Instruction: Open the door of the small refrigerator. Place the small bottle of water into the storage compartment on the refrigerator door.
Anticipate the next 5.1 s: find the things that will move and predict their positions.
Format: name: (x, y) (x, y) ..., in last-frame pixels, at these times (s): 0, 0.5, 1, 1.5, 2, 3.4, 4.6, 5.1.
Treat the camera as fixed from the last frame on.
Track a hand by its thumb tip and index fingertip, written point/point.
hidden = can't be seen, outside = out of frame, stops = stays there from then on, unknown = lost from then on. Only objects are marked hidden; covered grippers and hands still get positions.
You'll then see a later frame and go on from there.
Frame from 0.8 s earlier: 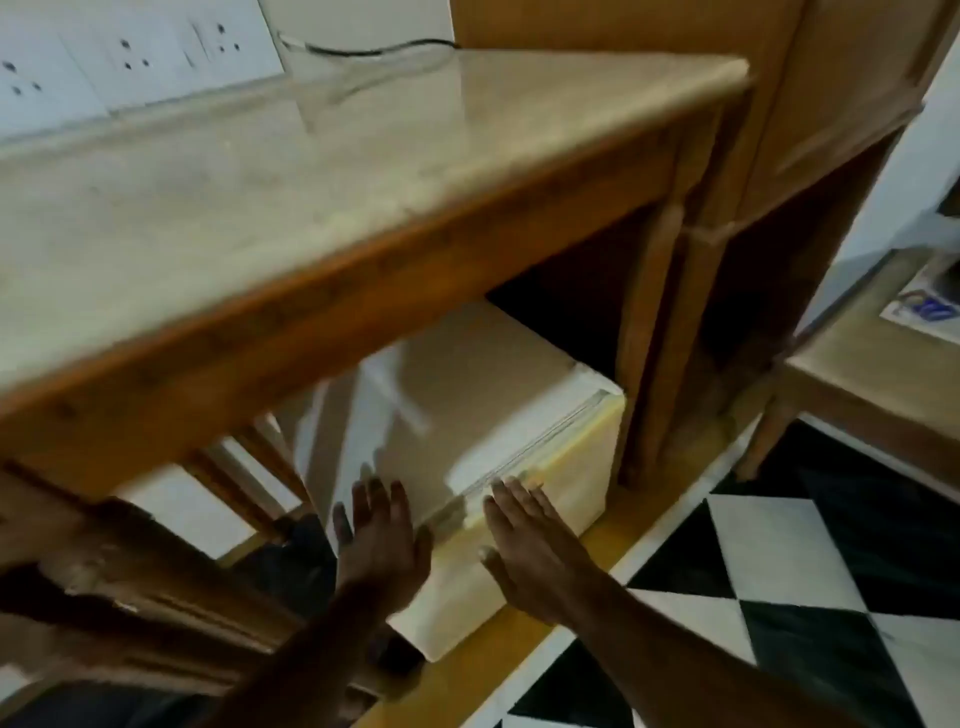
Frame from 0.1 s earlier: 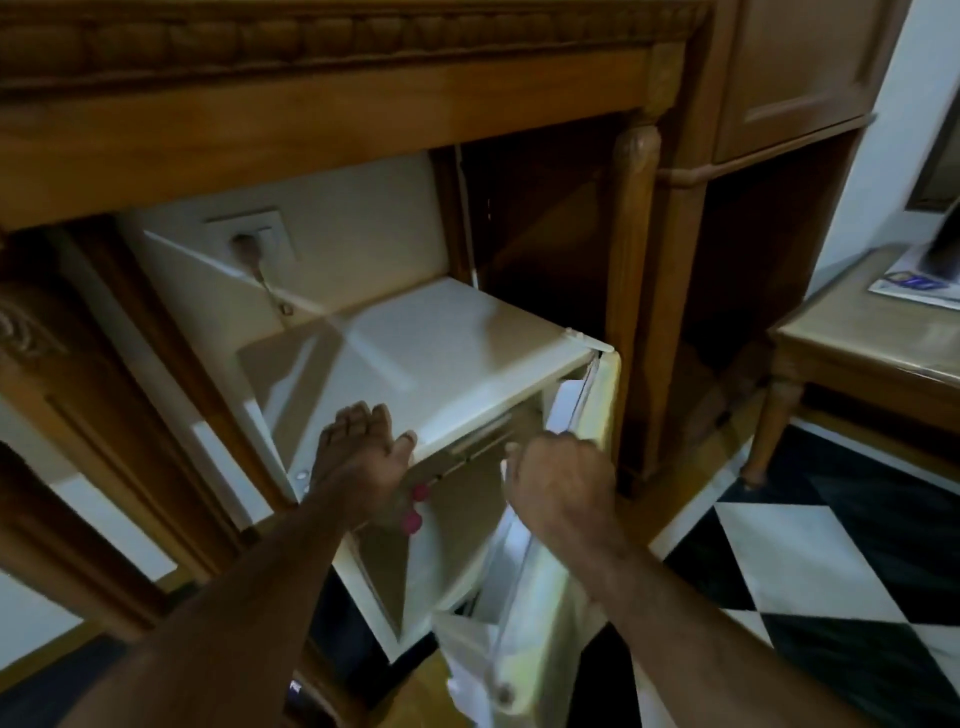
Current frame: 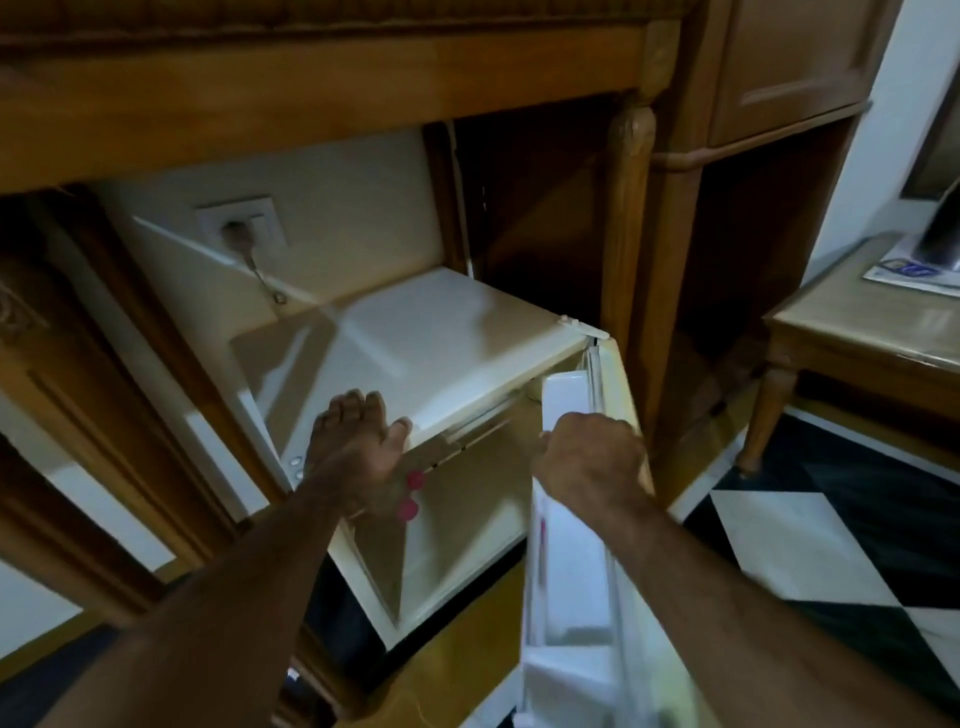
small refrigerator door: (593, 563) (779, 539) (761, 498) (761, 498) (761, 498) (761, 498) (761, 498) (783, 502)
small water bottle with pink cap: hidden (646, 526) (646, 526) (642, 502) (613, 487) stops
small water bottle with pink cap: (402, 479) (402, 479) (402, 479) (402, 479) (402, 479) (656, 506) (647, 515) (647, 515)
small water bottle with pink cap: (390, 506) (390, 506) (390, 506) (390, 506) (390, 506) (390, 506) (707, 547) (706, 525)
left hand: (402, 421)/(372, 405) (423, 409)/(384, 400) (427, 404)/(387, 402) (430, 403)/(389, 399) (427, 402)/(390, 388) (430, 399)/(385, 397) unknown
right hand: (543, 430)/(572, 444) (687, 443)/(728, 409) (656, 564)/(649, 524) (663, 514)/(702, 496) (543, 462)/(572, 427) (665, 480)/(670, 461) (697, 519)/(712, 549) (691, 511)/(712, 542)

